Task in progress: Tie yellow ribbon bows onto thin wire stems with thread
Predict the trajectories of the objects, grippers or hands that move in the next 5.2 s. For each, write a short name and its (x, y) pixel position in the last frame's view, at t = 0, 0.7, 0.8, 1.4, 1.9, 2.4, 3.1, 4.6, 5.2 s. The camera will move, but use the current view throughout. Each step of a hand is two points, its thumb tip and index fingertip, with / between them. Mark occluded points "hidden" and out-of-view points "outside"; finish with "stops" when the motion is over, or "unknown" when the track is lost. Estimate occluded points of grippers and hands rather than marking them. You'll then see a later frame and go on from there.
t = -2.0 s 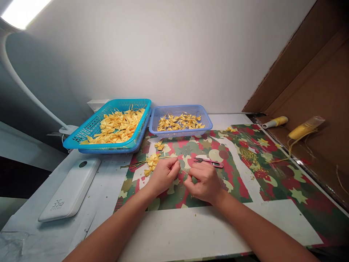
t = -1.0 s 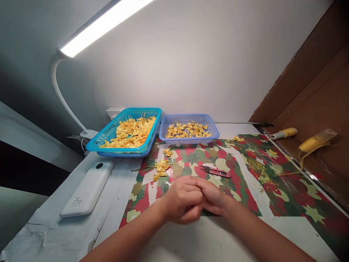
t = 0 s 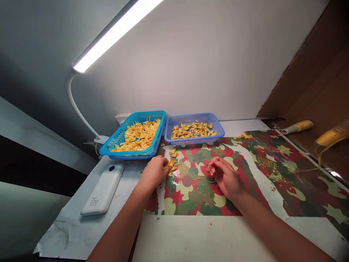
yellow ribbon bow: (171, 166) (194, 168) (194, 170) (196, 170) (196, 171) stops
left hand: (170, 167)/(168, 169) (191, 164)/(195, 161) (194, 168)/(194, 161) (195, 174)/(195, 164) (195, 175)/(195, 165) (196, 177)/(196, 166) (197, 179)/(200, 169) (195, 176)/(196, 165) (195, 177)/(196, 164)
right hand: (213, 160)/(214, 167) (208, 167)/(211, 178) (206, 171)/(209, 180) (204, 175)/(206, 183) (204, 176)/(207, 184) (204, 176)/(207, 185) (202, 175)/(204, 185) stops

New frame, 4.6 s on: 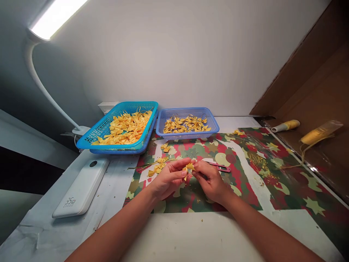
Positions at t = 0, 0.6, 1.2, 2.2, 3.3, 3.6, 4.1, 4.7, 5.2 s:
left hand: (189, 174)/(190, 161) (189, 174)/(190, 161) (188, 174)/(189, 161) (192, 176)/(194, 162) (189, 171)/(191, 162) (189, 172)/(191, 162) (190, 173)/(191, 161) (190, 168)/(189, 158) (195, 169)/(193, 160)
right hand: (194, 171)/(196, 181) (193, 171)/(194, 181) (194, 171)/(195, 180) (192, 172)/(191, 181) (198, 173)/(203, 183) (199, 172)/(203, 183) (196, 171)/(196, 181) (195, 166)/(192, 169) (197, 165)/(195, 163)

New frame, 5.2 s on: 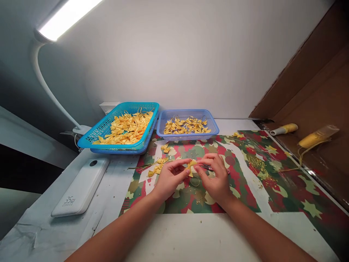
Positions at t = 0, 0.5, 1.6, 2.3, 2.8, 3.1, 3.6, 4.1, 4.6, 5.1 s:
needle with yellow thread: (195, 179) (207, 162) hidden hidden hidden hidden hidden hidden hidden hidden
small silver bell: hidden hidden hidden hidden hidden hidden (181, 151) (190, 162) (191, 168) (195, 173)
left hand: (194, 170)/(193, 162) (185, 170)/(190, 161) (126, 135)/(130, 130) (126, 134)/(127, 132) (126, 136)/(126, 134) (125, 132)/(120, 131) (183, 154)/(180, 147) (190, 165)/(187, 158) (194, 171)/(194, 164) (191, 171)/(192, 171)
right hand: (197, 166)/(195, 165) (225, 156)/(221, 159) (200, 162)/(199, 166) (197, 163)/(196, 166) (198, 162)/(196, 163) (199, 161)/(197, 162) (201, 164)/(199, 167) (196, 167)/(194, 172) (195, 169)/(194, 173) (194, 170)/(192, 172)

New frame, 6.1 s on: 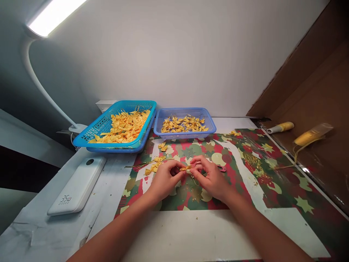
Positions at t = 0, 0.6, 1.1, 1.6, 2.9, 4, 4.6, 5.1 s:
left hand: (188, 171)/(187, 172) (188, 164)/(188, 171) (183, 168)/(184, 170) (186, 169)/(181, 173) (187, 172)/(186, 172) (186, 172)/(183, 174) (186, 175)/(185, 179) (184, 172)/(182, 176)
right hand: (192, 169)/(189, 165) (191, 163)/(191, 168) (189, 166)/(189, 171) (189, 166)/(189, 171) (191, 170)/(199, 179) (191, 171)/(198, 180) (191, 171)/(194, 180) (191, 171)/(195, 182)

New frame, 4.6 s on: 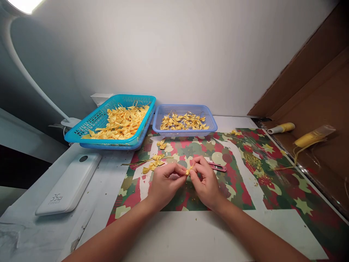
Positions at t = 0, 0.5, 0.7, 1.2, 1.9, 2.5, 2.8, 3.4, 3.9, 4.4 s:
yellow ribbon bow: (188, 172) (187, 167) (188, 167) (188, 170) (187, 167) (187, 172) (189, 167) (186, 166) stops
small silver bell: hidden hidden hidden hidden (186, 174) (184, 168) (183, 166) (181, 160) stops
left hand: (185, 175)/(185, 178) (183, 171)/(181, 175) (184, 171)/(182, 175) (184, 173)/(185, 180) (184, 169)/(184, 170) (183, 172)/(186, 177) (181, 169)/(186, 171) (185, 165)/(181, 165) stops
right hand: (191, 170)/(195, 181) (191, 171)/(195, 182) (191, 171)/(196, 181) (191, 171)/(195, 182) (187, 178)/(190, 166) (190, 166)/(190, 171) (218, 150)/(216, 153) (207, 150)/(208, 155) (202, 160)/(202, 165) (200, 161)/(200, 166)

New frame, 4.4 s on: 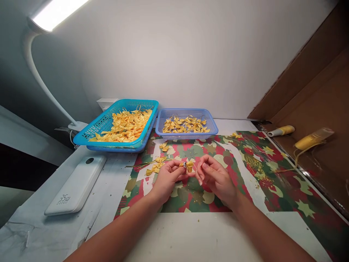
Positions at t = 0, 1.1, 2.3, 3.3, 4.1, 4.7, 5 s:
yellow ribbon bow: (189, 167) (197, 178) (194, 180) (197, 184) (198, 196) (204, 203) (201, 195)
needle with yellow thread: hidden (204, 167) (204, 170) (205, 172) (205, 174) (197, 173) (192, 169)
small silver bell: (184, 164) hidden hidden hidden hidden hidden (200, 198)
left hand: (189, 167)/(186, 167) (198, 179)/(200, 171) (199, 183)/(195, 180) (201, 186)/(194, 184) (201, 201)/(201, 197) (205, 206)/(209, 203) (197, 203)/(207, 188)
right hand: (202, 163)/(202, 168) (215, 148)/(217, 150) (218, 147)/(220, 149) (224, 142)/(227, 146) (216, 146)/(218, 149) (192, 145)/(197, 147) (185, 148)/(189, 148)

